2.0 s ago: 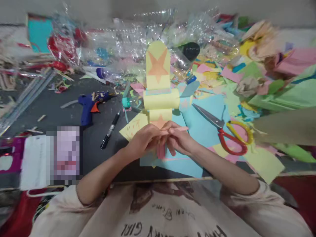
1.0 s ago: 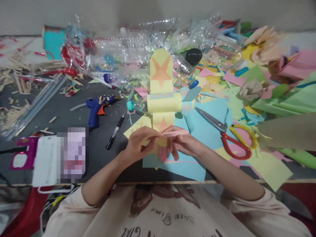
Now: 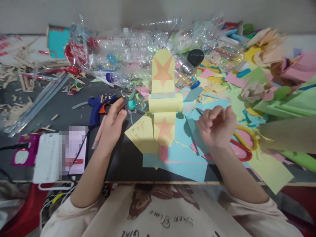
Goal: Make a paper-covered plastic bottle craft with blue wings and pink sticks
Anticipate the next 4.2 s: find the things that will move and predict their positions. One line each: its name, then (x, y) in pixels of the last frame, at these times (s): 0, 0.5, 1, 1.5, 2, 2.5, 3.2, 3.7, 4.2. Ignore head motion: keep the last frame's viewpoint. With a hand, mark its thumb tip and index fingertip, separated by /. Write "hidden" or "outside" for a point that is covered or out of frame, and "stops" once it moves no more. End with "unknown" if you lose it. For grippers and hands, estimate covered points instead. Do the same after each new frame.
yellow paper-covered bottle airplane: (164, 103) (167, 102) (165, 111) (166, 113) (168, 106) (161, 107) (299, 35) (266, 59) (266, 59)
left hand: (126, 110)/(123, 100) (134, 113)/(130, 100) (129, 112)/(125, 104) (134, 113)/(129, 109) (128, 114)/(128, 99) (119, 113)/(121, 98) (117, 113)/(124, 100) (131, 113)/(139, 109) (148, 121)/(161, 123)
right hand: (224, 103)/(209, 122) (204, 109)/(200, 104) (191, 113)/(196, 104) (191, 111)/(195, 110) (198, 114)/(200, 97) (190, 110)/(189, 93) (302, 82)/(278, 75) (164, 146)/(158, 132) (168, 139)/(168, 119)

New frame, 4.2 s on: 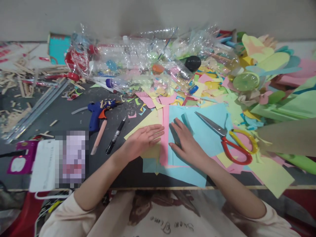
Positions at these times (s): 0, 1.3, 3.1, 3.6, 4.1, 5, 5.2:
large light blue paper sheet: hidden (172, 128) (166, 134) (173, 129) (168, 130) (166, 135) (167, 135)
left hand: (149, 126)/(162, 127) (182, 141)/(180, 135) (126, 142)/(129, 136) (134, 132)/(126, 120) (135, 135)/(135, 124) (145, 149)/(150, 136) (145, 149)/(150, 136)
right hand: (169, 143)/(169, 123) (181, 134)/(177, 119) (212, 122)/(202, 116) (211, 137)/(205, 122) (193, 136)/(188, 122) (166, 161)/(156, 151) (168, 141)/(164, 124)

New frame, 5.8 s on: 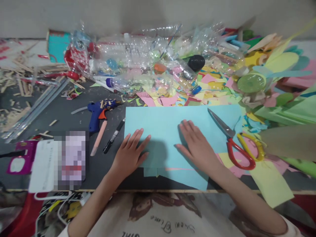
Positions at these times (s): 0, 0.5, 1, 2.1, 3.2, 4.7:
pink highlighter pen: (99, 138) (102, 127) (98, 137) stops
large light blue paper sheet: (167, 136) (167, 136) (167, 137) (169, 125) stops
black marker: (114, 136) (109, 129) (103, 140) stops
left hand: (146, 151)/(150, 136) (112, 141)/(115, 128) (154, 172)/(156, 146) (159, 148)/(161, 131) (148, 141)/(152, 128) (149, 141)/(148, 125)
right hand: (175, 144)/(178, 122) (169, 156)/(163, 138) (172, 158)/(168, 138) (188, 130)/(186, 131) (175, 138)/(169, 130) (161, 156)/(160, 148)

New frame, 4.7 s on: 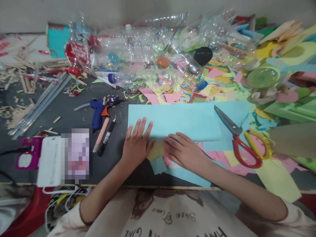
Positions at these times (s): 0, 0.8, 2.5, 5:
large light blue paper sheet: (172, 122) (172, 122) (181, 141) (146, 91)
left hand: (152, 138)/(151, 123) (166, 153)/(171, 144) (129, 156)/(133, 144) (140, 110)/(143, 111)
right hand: (165, 153)/(163, 145) (194, 157)/(191, 143) (211, 145)/(210, 148) (241, 145)/(240, 129)

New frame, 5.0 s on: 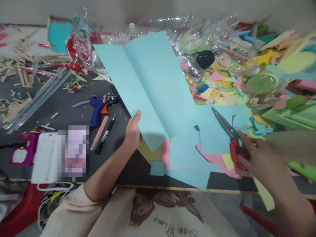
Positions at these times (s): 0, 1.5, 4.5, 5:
large light blue paper sheet: (147, 91) (137, 82) (147, 96) (158, 109)
scissors with red and yellow handles: (235, 137) hidden (197, 160) (197, 161)
left hand: (140, 110)/(143, 111) (131, 108)/(136, 104) (144, 115)/(148, 116) (153, 119)/(156, 124)

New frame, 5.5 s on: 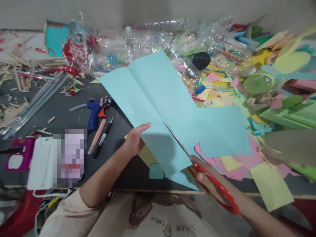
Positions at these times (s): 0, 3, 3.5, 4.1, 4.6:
large light blue paper sheet: (153, 111) (166, 124) (168, 125) (167, 127) (167, 128)

